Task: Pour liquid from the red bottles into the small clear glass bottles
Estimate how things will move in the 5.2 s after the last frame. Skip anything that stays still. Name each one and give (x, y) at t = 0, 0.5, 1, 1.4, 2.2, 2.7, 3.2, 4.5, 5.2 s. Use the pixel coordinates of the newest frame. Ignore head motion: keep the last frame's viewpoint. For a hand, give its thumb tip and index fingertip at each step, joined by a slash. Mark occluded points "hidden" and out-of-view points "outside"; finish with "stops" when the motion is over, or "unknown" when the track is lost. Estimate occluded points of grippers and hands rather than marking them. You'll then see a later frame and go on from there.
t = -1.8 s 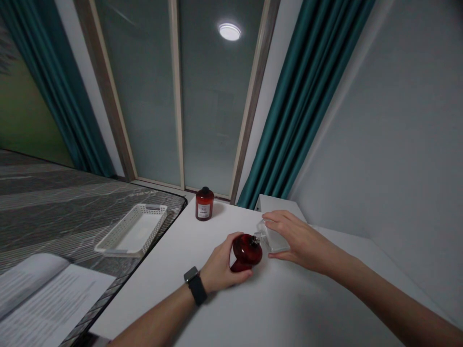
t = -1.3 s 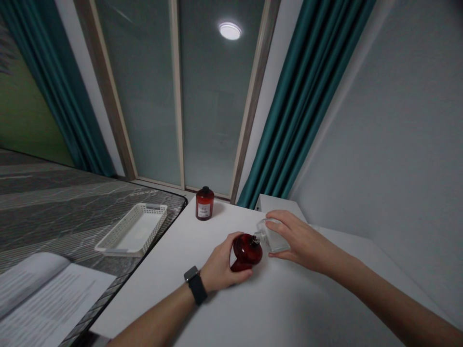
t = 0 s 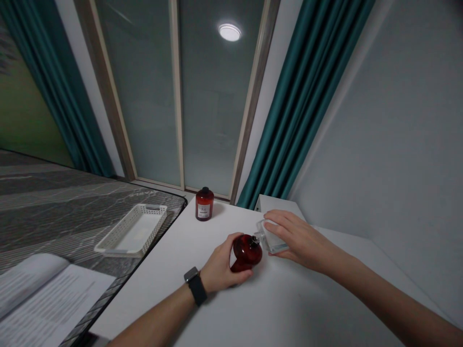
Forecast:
square clear glass bottle: (274, 237) (274, 236) (274, 237) (274, 235) (272, 236) (270, 235) (277, 229) (274, 252) (278, 254)
left hand: (249, 273)/(245, 236) (248, 272)/(245, 236) (250, 273)/(245, 236) (249, 273)/(246, 237) (251, 275)/(245, 238) (252, 275)/(245, 239) (251, 277)/(246, 241) (235, 256)/(243, 234) (245, 255)/(244, 228)
right hand: (269, 251)/(260, 228) (270, 249)/(259, 228) (271, 248)/(260, 228) (269, 251)/(259, 226) (269, 254)/(257, 226) (265, 254)/(256, 224) (270, 244)/(274, 210) (271, 257)/(277, 242) (240, 286)/(251, 253)

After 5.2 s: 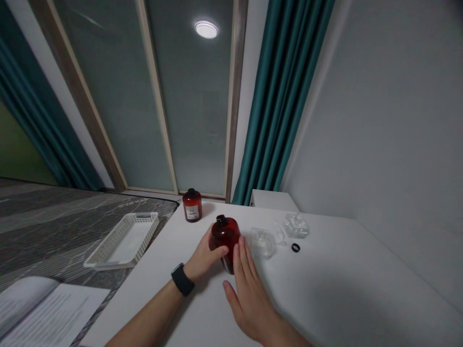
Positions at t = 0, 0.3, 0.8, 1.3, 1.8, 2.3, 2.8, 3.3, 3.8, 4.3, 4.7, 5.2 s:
uncapped red bottle: (226, 244) (225, 240) (227, 244) (237, 253) (245, 259) stops
square clear glass bottle: (262, 243) (262, 243) (262, 243) (261, 241) (259, 219) (248, 211) (246, 217) (248, 220) stops
left hand: (228, 248)/(229, 223) (225, 240)/(224, 219) (229, 247)/(227, 224) (242, 263)/(236, 233) (236, 248)/(236, 226) (242, 215)/(240, 200) (241, 224)/(235, 211) (239, 231)/(239, 215) stops
right hand: (229, 278)/(235, 245) (233, 308)/(223, 273) (275, 247)/(273, 230) (260, 248)/(261, 229) (256, 229)/(262, 209) (248, 224)/(249, 199) (257, 225)/(260, 212) (258, 234)/(259, 215) stops

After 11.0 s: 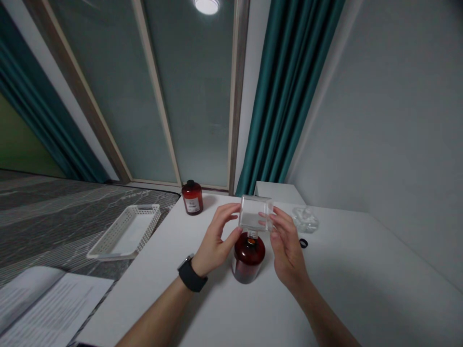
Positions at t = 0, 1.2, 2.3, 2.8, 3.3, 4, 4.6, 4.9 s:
square clear glass bottle: (255, 214) (257, 216) (258, 218) (258, 218) (258, 218) (255, 217) (241, 214) (232, 207)
left hand: (241, 228)/(242, 206) (239, 230)/(241, 209) (240, 233)/(243, 211) (241, 233)/(243, 213) (241, 231)/(243, 210) (243, 231)/(241, 207) (234, 221)/(223, 198) (226, 214)/(215, 197)
right hand: (274, 233)/(268, 216) (274, 234)/(274, 216) (273, 236)/(274, 218) (274, 237)/(274, 220) (274, 235)/(272, 217) (269, 236)/(268, 214) (250, 271)/(258, 221) (251, 262)/(249, 229)

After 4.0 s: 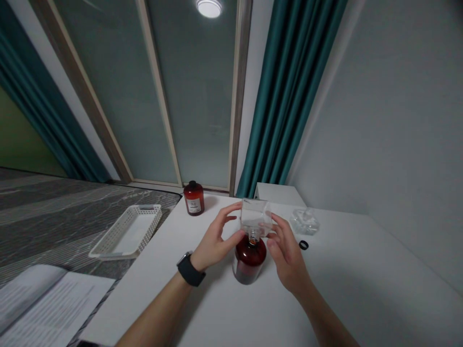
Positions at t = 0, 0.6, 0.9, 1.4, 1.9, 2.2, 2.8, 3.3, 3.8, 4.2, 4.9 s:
uncapped red bottle: (249, 259) (248, 259) (249, 251) (251, 234) stops
square clear glass bottle: (255, 218) (241, 214) (233, 208) (231, 206) (230, 202) (244, 191) (260, 189) (257, 191) (257, 191) (258, 193) (258, 195)
left hand: (244, 232)/(242, 207) (235, 221)/(224, 199) (227, 215)/(217, 198) (227, 215)/(216, 197) (224, 206)/(215, 194) (238, 197)/(230, 180) (253, 199)/(252, 176) (249, 189)/(249, 183) (250, 192)/(250, 183) (251, 197)/(251, 182) (252, 202)/(251, 182)
right hand: (270, 237)/(268, 215) (250, 271)/(259, 222) (251, 263)/(250, 230) (251, 241)/(251, 215) (266, 210)/(263, 200) (266, 189)/(259, 181) (268, 183)/(263, 181) (263, 188)/(263, 182) (262, 191)/(264, 184) (263, 195)/(266, 185) (264, 199)/(267, 186)

